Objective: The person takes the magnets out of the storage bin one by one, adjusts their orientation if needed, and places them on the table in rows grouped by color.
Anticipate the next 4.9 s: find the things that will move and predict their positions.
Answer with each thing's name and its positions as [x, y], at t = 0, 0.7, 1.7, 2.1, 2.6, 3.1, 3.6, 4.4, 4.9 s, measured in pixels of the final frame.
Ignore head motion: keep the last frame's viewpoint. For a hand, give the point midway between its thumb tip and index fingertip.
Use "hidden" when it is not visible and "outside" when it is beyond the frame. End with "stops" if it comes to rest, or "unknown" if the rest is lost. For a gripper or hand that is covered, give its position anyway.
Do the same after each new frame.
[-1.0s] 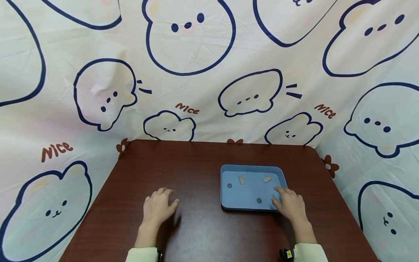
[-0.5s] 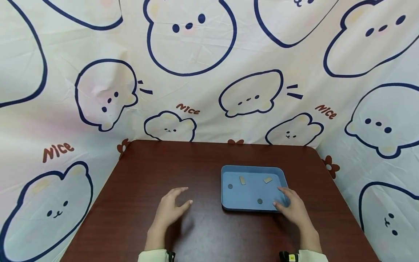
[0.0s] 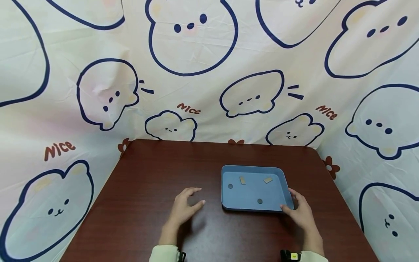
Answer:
left hand: [199, 196] [211, 193] [225, 184] [230, 180] [237, 177] [239, 177] [242, 179] [245, 182] [241, 184]

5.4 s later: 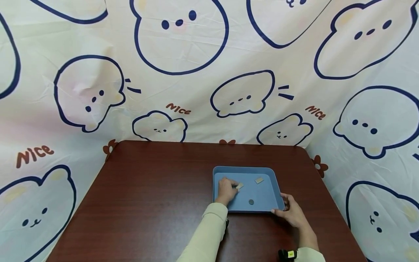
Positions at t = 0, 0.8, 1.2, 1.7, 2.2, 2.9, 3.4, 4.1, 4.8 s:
rectangular silver magnet: [240, 186] [241, 188] [243, 189] [245, 187] [245, 187] [235, 186] [224, 182] [207, 178] [202, 178]
left hand: [235, 187] [235, 189] [236, 190] [239, 187] [238, 188] [228, 187] [216, 184] [199, 181] [195, 179]

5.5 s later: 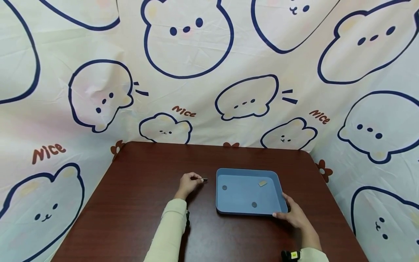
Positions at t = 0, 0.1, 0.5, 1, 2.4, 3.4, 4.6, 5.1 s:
left hand: [198, 180] [198, 180] [197, 181] [196, 183] [204, 182] [222, 185] [243, 189] [253, 188]

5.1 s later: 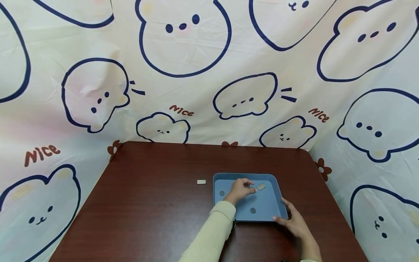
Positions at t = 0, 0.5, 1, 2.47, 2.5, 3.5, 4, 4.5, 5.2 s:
rectangular silver magnet: [261, 187] [261, 187] [261, 186] [263, 195] [263, 196] [264, 191] [257, 192] [252, 193] [237, 191]
left hand: [252, 187] [256, 186] [259, 189] [256, 196] [256, 196] [257, 191] [251, 193] [246, 193] [229, 191]

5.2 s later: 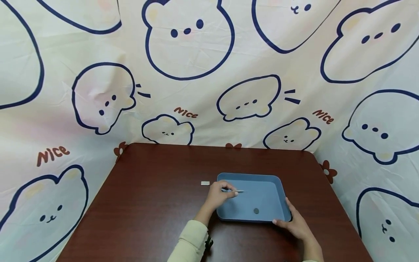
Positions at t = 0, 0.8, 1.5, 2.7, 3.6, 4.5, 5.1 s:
rectangular silver magnet: [240, 191] [214, 190] [200, 189] [182, 184] [178, 184] stops
left hand: [233, 192] [207, 192] [194, 191] [176, 185] [172, 184] [172, 186] [173, 183]

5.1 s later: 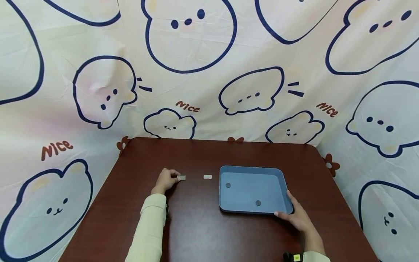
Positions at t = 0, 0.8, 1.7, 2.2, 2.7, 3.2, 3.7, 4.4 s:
left hand: [176, 177] [180, 176] [198, 182] [206, 179] [213, 180] [222, 181] [233, 184] [246, 191]

